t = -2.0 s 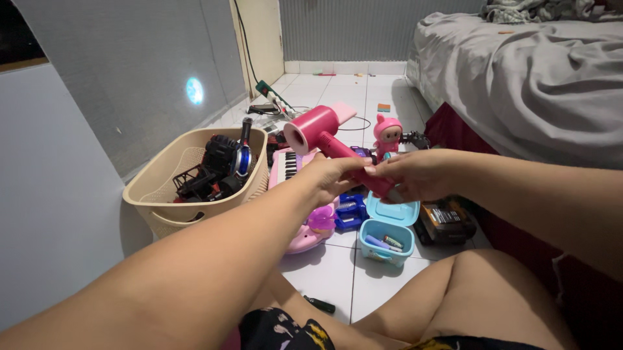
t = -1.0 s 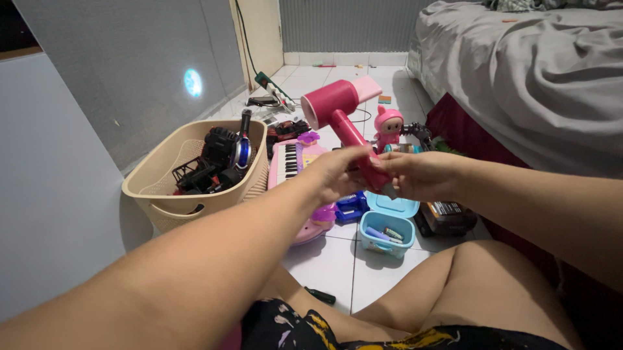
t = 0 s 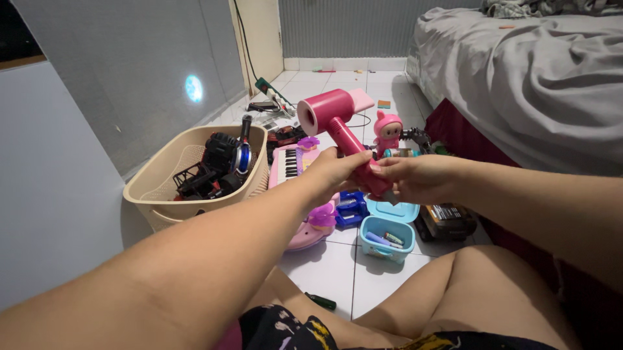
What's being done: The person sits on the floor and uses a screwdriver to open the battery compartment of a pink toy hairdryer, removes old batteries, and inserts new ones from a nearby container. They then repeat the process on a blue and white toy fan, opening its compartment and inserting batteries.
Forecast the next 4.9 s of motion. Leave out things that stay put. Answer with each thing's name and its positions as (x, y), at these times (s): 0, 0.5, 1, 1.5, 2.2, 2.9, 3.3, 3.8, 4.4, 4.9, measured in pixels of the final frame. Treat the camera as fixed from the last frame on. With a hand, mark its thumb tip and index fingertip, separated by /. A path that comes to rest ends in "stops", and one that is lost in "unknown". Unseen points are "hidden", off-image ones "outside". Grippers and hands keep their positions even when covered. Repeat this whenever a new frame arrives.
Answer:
pink toy hairdryer: (338, 129) (334, 151) (311, 186) (296, 204) (290, 211) (291, 210) (299, 195) (311, 188) (292, 202) (287, 203)
green-handled screwdriver: (311, 297) (311, 297) (311, 297) (311, 297) (311, 297) (315, 276) (347, 240) (414, 194) (364, 189) (352, 192)
left hand: (367, 153)/(362, 157) (342, 161)/(325, 169) (313, 205)/(323, 191) (302, 213)/(311, 201) (298, 224)/(307, 207) (299, 225)/(307, 206) (304, 213)/(310, 193) (325, 178)/(309, 157) (305, 191)/(293, 183) (302, 197)/(276, 183)
right hand: (376, 166)/(367, 172) (375, 177)/(367, 184) (357, 185)/(353, 197) (328, 250)/(326, 244) (315, 297)/(307, 279) (327, 287)/(324, 274) (349, 243)/(348, 243) (406, 197)/(401, 202) (375, 197)/(365, 194) (358, 201)/(347, 193)

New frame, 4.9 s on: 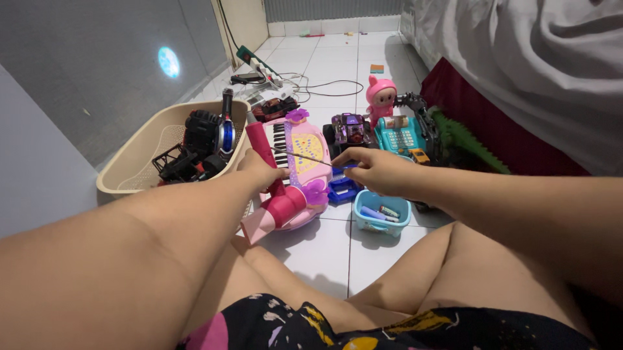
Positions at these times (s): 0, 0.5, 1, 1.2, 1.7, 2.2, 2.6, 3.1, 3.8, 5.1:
left hand: (289, 174)/(261, 161) (289, 178)/(260, 165) (291, 183)/(268, 171) (291, 183)/(270, 170) (291, 183)/(269, 168) (292, 184)/(269, 169) (291, 185)/(263, 165) (292, 188)/(264, 168) stops
right hand: (346, 176)/(334, 168) (345, 184)/(333, 175) (349, 189)/(336, 182) (349, 190)/(336, 181) (351, 189)/(338, 180) (353, 189)/(340, 181) (350, 182)/(338, 173) (342, 171)/(352, 165) (337, 174)/(349, 169) (331, 182)/(341, 174)

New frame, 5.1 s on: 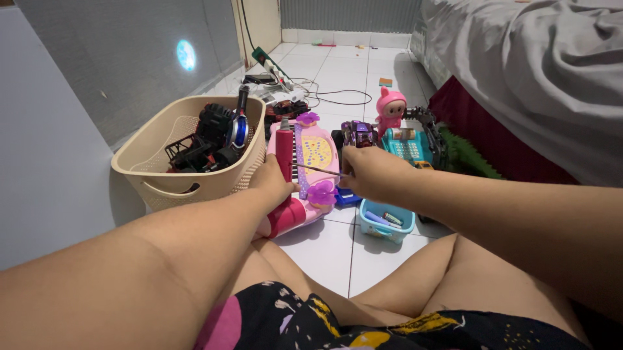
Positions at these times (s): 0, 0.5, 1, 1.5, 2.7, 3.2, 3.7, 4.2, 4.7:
green-handled screwdriver: (343, 175) (341, 172) (339, 171) (338, 170) (332, 178) (329, 173) (329, 169) (329, 170) (384, 200)
right hand: (342, 182)/(352, 176) (338, 176)/(349, 171) (348, 176)/(343, 178) (338, 176)/(341, 174) (328, 178)/(335, 187) (332, 176)/(337, 174) (324, 176)/(333, 169) (324, 174)/(334, 168) (334, 163)/(337, 171)

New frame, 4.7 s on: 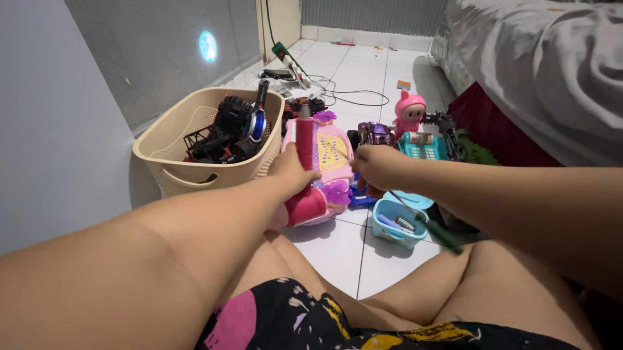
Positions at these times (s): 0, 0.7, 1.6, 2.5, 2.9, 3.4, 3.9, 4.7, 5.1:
pink toy hairdryer: (305, 177) (320, 184) (336, 161) (366, 145) (353, 136) (348, 139) stops
green-handled screwdriver: (401, 201) (379, 202) (359, 208) stops
blue and silver toy sword with round disc: (257, 123) (257, 123) (257, 123) (257, 123) (257, 123) (264, 115) (250, 114) (227, 103) (226, 103)
red and black toy monster truck: (222, 133) (222, 133) (222, 133) (222, 133) (222, 133) (237, 127) (220, 123) (212, 128) (211, 125)
left hand: (319, 177)/(299, 155) (332, 174)/(312, 156) (340, 158)/(325, 155) (337, 153)/(327, 153) (314, 136)/(308, 135) (212, 128)/(204, 121) (221, 146)/(197, 138) (213, 143)/(185, 134) (209, 132)/(183, 124)
right hand: (351, 162)/(353, 170) (393, 160)/(390, 167) (374, 165)/(373, 171) (386, 158)/(387, 161) (362, 131)/(363, 140) (278, 96)/(277, 99) (247, 109)/(259, 115) (233, 123)/(236, 134) (245, 113)/(251, 117)

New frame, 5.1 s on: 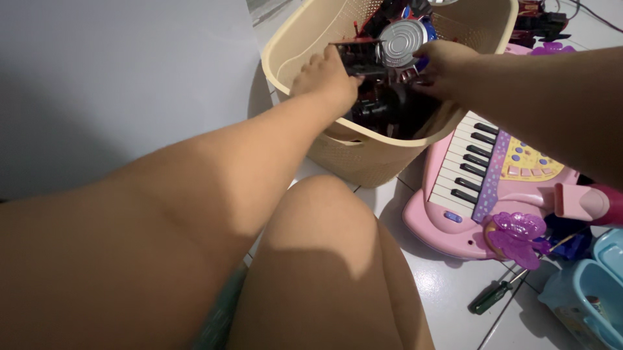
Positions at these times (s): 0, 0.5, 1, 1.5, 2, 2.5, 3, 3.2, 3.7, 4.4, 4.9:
blue and silver toy sword with round disc: (405, 43) (399, 32) (420, 23) (432, 52) (439, 69) (439, 69) (439, 69) (439, 69) (423, 76) (429, 58) (464, 25)
red and black toy monster truck: (365, 70) (378, 69) (377, 72) (392, 73) (491, 21) (495, 23) (407, 46) (385, 50) (369, 30) (367, 38) (358, 48)
left hand: (359, 81)/(329, 55) (368, 90)/(365, 75) (382, 75)/(342, 57) (380, 65)/(364, 52) (345, 56)/(338, 44) (348, 67)/(345, 61) (360, 136)/(349, 127) (366, 141)/(349, 139) (351, 58)/(351, 53) (347, 73)/(346, 61) (335, 82)/(336, 74)
right hand: (420, 53)/(425, 58) (401, 46)/(408, 61) (438, 30)/(423, 53) (420, 78)/(418, 88) (490, 45)/(468, 42) (492, 42)/(468, 44) (466, 58)/(445, 51) (448, 67)/(430, 59) (424, 79)/(434, 77) (413, 75)/(414, 88) (480, 34)/(459, 50)

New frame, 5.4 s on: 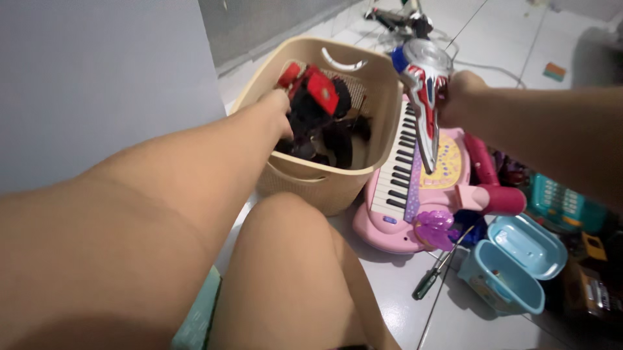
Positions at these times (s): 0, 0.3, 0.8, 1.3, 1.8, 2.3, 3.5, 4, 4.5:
green-handled screwdriver: (442, 261) (442, 261) (442, 261) (442, 261) (442, 261) (442, 261) (418, 256) (486, 251) (567, 211)
blue and silver toy sword with round disc: (422, 60) (520, 76) outside hidden hidden (545, 297) (497, 212) outside hidden
red and black toy monster truck: (310, 105) (327, 125) outside stops
left hand: (287, 104)/(286, 102) (299, 89)/(297, 89) (493, 16)/(479, 19) outside/(544, 11) (582, 295)/(535, 298) (425, 205)/(395, 233) (430, 214)/(404, 231) (449, 189)/(421, 211) (451, 162)/(436, 181)
right hand: (448, 77)/(435, 77) (504, 81)/(489, 80) outside outside outside/(605, 175) (555, 218)/(544, 219) (448, 239)/(441, 237) (519, 220)/(507, 221) (555, 215)/(553, 203)

